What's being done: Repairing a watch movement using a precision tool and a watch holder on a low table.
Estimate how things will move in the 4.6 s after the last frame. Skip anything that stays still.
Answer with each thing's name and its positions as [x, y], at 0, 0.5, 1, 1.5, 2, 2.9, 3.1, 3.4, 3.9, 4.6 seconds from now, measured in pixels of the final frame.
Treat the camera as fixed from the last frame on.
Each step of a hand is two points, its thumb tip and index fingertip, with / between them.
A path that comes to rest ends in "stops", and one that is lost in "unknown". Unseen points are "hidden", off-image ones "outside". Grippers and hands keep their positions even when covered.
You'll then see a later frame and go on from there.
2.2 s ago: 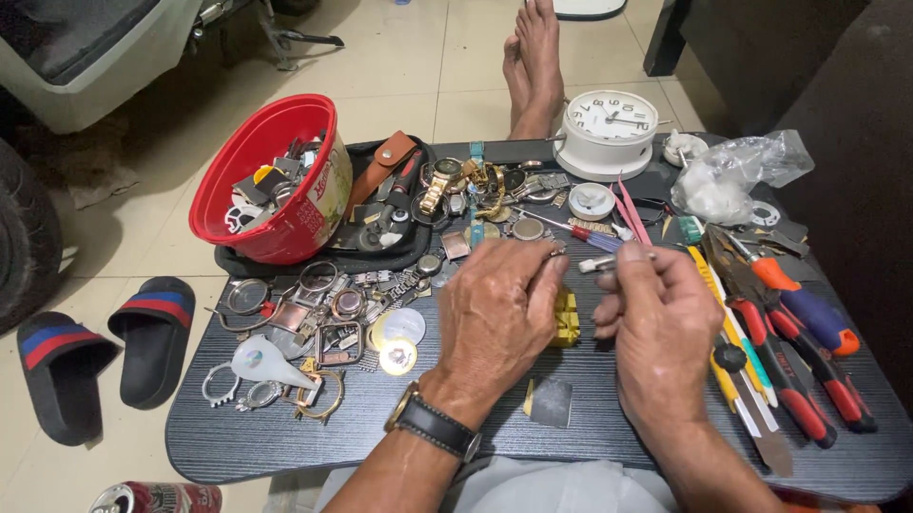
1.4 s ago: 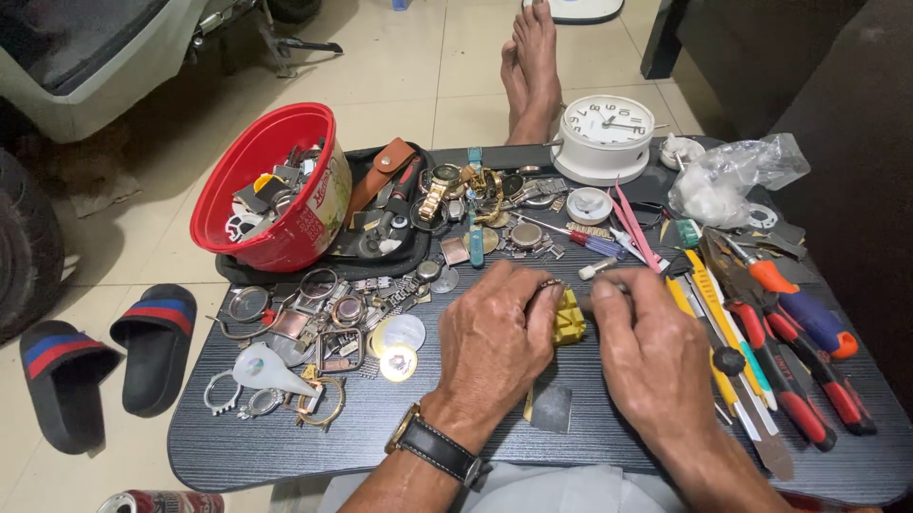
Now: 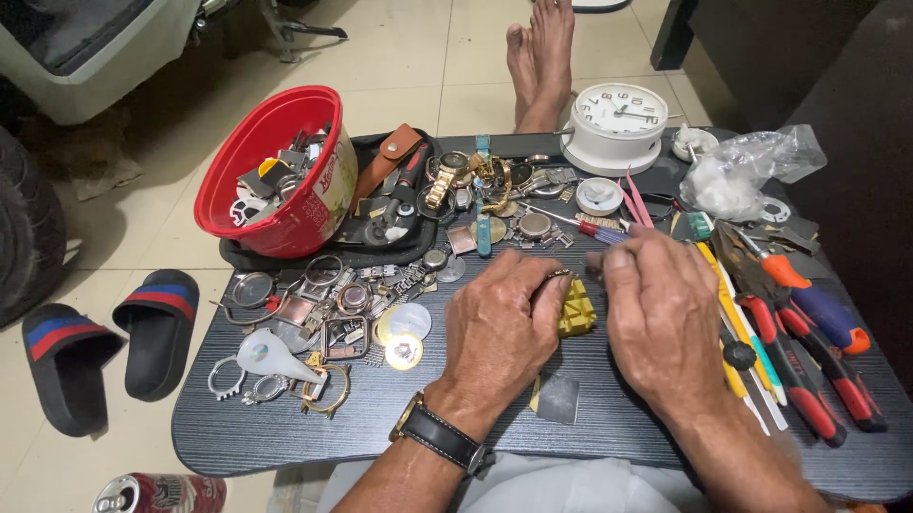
small watchmaker's hammer with white tip: [606, 257] [606, 257] [606, 257] [606, 257] [606, 257] [606, 257] [606, 257] [612, 258] [621, 259] [623, 268]
metal watch bracelet section: [555, 275] [555, 273] [565, 270] [573, 275] [575, 274] [577, 272] [577, 272] [573, 274] [582, 271] [579, 268]
left hand: [559, 278]/[561, 275] [558, 280]/[560, 273] [569, 276]/[564, 281] [573, 283]/[575, 279] [574, 286]/[575, 278] [573, 285]/[577, 276] [574, 286]/[578, 277] [573, 284]/[573, 282] [578, 282]/[585, 275] [581, 280]/[576, 276]
right hand: [614, 249]/[603, 264] [587, 249]/[582, 264] [624, 252]/[615, 245] [625, 249]/[618, 256] [617, 252]/[614, 252] [620, 245]/[614, 254] [617, 246]/[614, 250] [592, 261]/[598, 264] [640, 259]/[648, 265] [642, 287]/[669, 293]

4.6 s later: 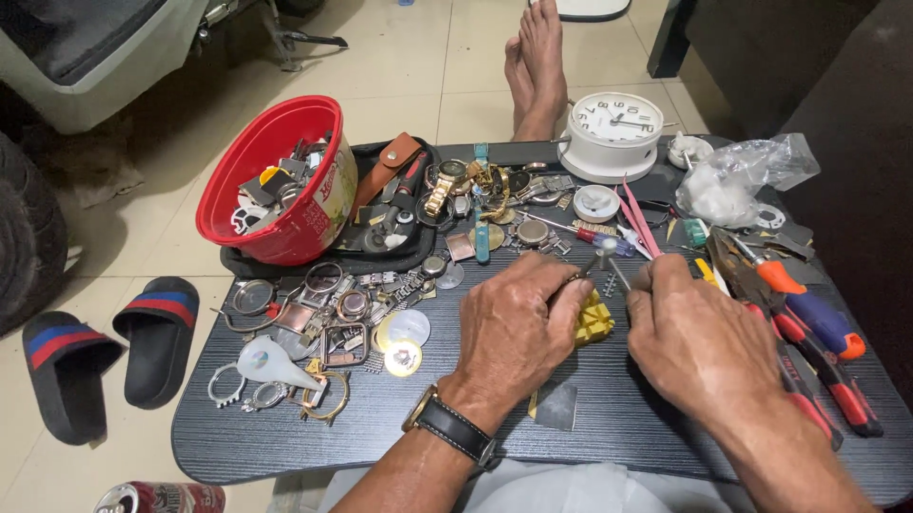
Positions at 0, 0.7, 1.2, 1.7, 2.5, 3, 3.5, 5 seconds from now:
small watchmaker's hammer with white tip: [621, 276] [627, 276] [613, 285] [695, 269] [670, 279] [638, 285] [654, 290] [687, 289]
yellow slotted watch band holder block: [592, 318] [592, 318] [592, 318] [592, 318] [592, 318] [600, 327] [601, 336] [601, 340]
metal watch bracelet section: [578, 276] [575, 277] [575, 279] [575, 275] [591, 257] [576, 246] [579, 246] [591, 280]
left hand: [579, 288]/[574, 284] [577, 287]/[577, 283] [578, 288]/[577, 282] [580, 285]/[579, 283] [596, 272]/[598, 266] [594, 261]/[592, 269] [596, 267]/[590, 270] [598, 290]/[594, 284]
right hand: [640, 295]/[667, 301] [650, 323]/[646, 298] [639, 327]/[632, 305] [644, 292]/[645, 288] [626, 286]/[616, 255] [593, 286]/[596, 283] [617, 299]/[610, 282] [640, 266]/[647, 250]

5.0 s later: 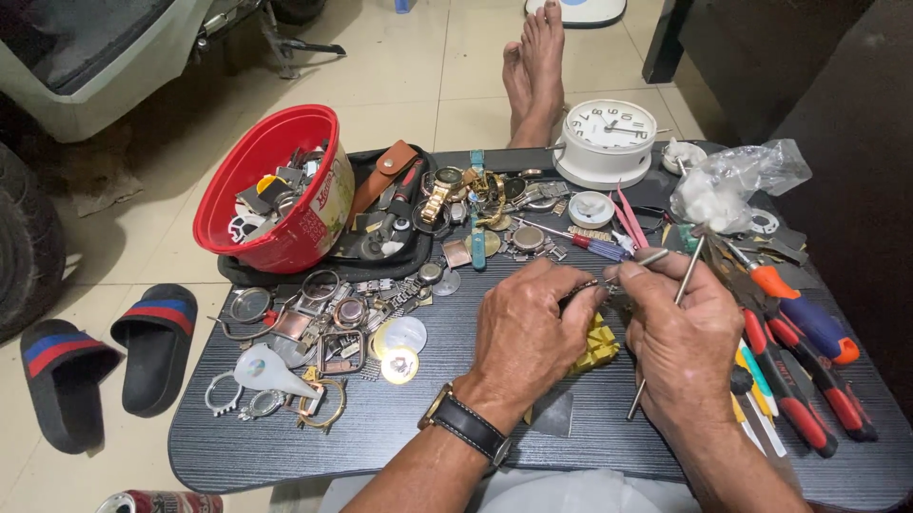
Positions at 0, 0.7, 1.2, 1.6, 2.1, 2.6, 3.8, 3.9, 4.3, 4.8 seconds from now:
small watchmaker's hammer with white tip: [680, 295] [669, 293] [668, 294] [629, 272] [663, 251] [661, 283] [690, 275] [693, 274] [688, 282] [677, 283]
metal watch bracelet section: [586, 286] [589, 285] [588, 285] [579, 298] [588, 281] [586, 272] [617, 296] stops
left hand: [593, 296]/[589, 290] [589, 297]/[587, 291] [589, 298]/[590, 291] [586, 293]/[575, 311] [583, 295]/[587, 300] [581, 284]/[580, 297] [621, 304]/[616, 305] [619, 307]/[617, 302] [613, 306]/[613, 301] [611, 305]/[615, 303]
right hand: [634, 272]/[642, 256] [624, 269]/[622, 273] [625, 274]/[620, 275] [600, 278]/[604, 283] [675, 275]/[641, 277] [663, 310]/[653, 318] [691, 310]/[704, 298] [698, 313]/[706, 300] [697, 319]/[700, 302] [689, 318]/[701, 306]

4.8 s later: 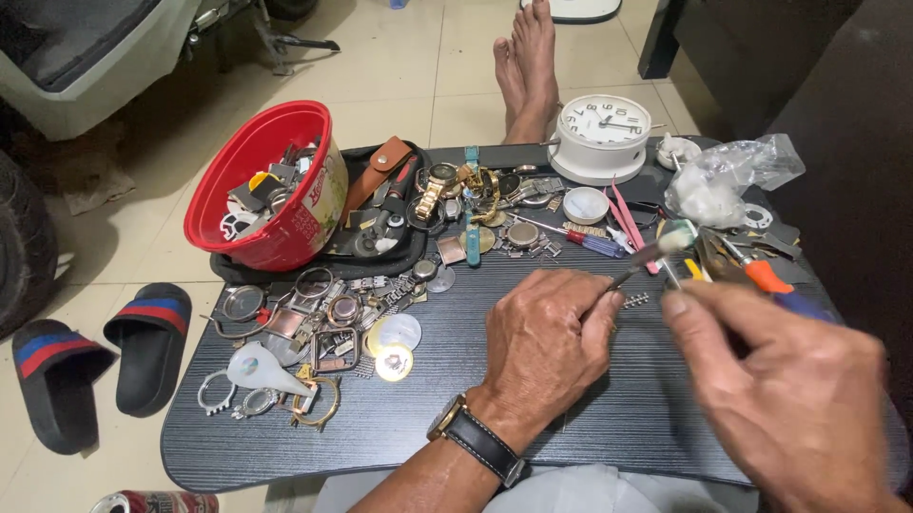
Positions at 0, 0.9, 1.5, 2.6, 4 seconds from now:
small watchmaker's hammer with white tip: [673, 276] [645, 297] [632, 297] [660, 282] [642, 280]
yellow slotted watch band holder block: hidden [600, 322] [569, 304] [584, 309] [584, 309]
metal watch bracelet section: [611, 288] [577, 257] [547, 249] [560, 269] [556, 263]
left hand: [608, 299]/[611, 297] [584, 262]/[588, 268] [551, 252]/[555, 255] [565, 278]/[563, 263] [563, 275]/[564, 261]
right hand: [685, 312]/[697, 300] [613, 298]/[615, 293] [601, 300]/[613, 282] [619, 265]/[616, 272] [595, 251]/[604, 249]

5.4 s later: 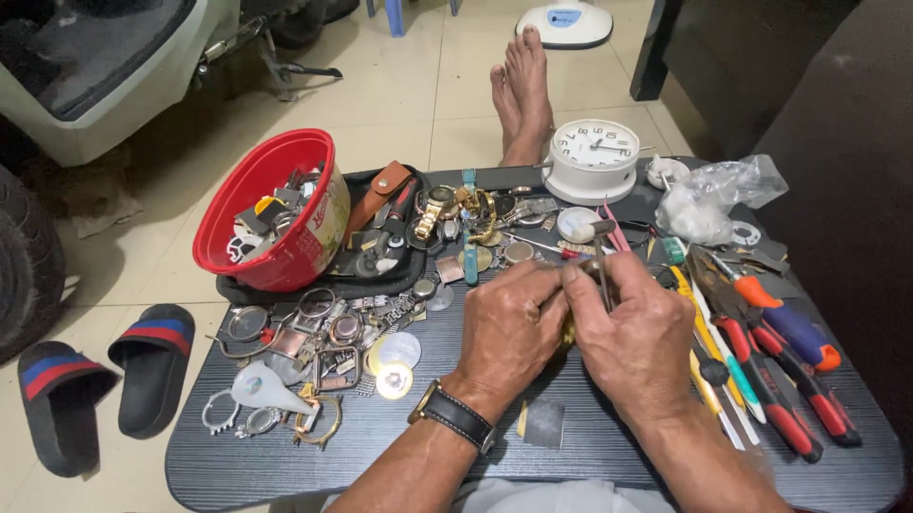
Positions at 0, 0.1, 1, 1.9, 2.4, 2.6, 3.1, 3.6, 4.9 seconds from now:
small watchmaker's hammer with white tip: [603, 282] [601, 285] [604, 296] [614, 302] [622, 301] [630, 299] [651, 310] [640, 314] [636, 312]
left hand: [569, 291]/[574, 290] [565, 288]/[573, 289] [582, 277]/[577, 267] [580, 289]/[575, 283] [570, 293]/[577, 263] [571, 296]/[574, 280] [569, 301]/[570, 287] stops
right hand: [572, 272]/[583, 281] [567, 270]/[582, 283] [588, 304]/[577, 291] [589, 306]/[588, 301] [597, 303]/[600, 282] [600, 290]/[598, 281] [636, 261]/[620, 273] [625, 263]/[608, 285] [619, 267]/[605, 283]

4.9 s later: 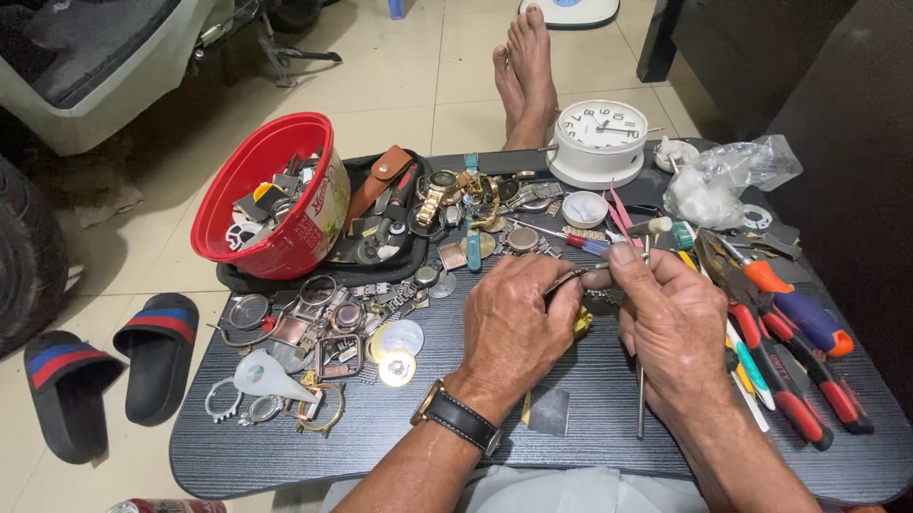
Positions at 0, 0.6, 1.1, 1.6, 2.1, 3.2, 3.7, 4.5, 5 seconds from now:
small watchmaker's hammer with white tip: [643, 299] [643, 287] [623, 276] [610, 287] [622, 291] [646, 299] [626, 292] [650, 305] [645, 301]
left hand: [573, 286]/[572, 279] [579, 287]/[580, 280] [580, 286]/[574, 288] [589, 262]/[585, 263] [573, 258]/[574, 270] [584, 288]/[592, 281] [579, 289]/[581, 279] [577, 280]/[578, 273] [577, 276]/[580, 270]
right hand: [626, 253]/[612, 270] [608, 259]/[603, 282] [591, 266]/[603, 288] [585, 294]/[577, 280] [597, 286]/[592, 280] [619, 255]/[622, 265] [604, 260]/[599, 271] [632, 266]/[629, 261] [623, 252]/[618, 264]

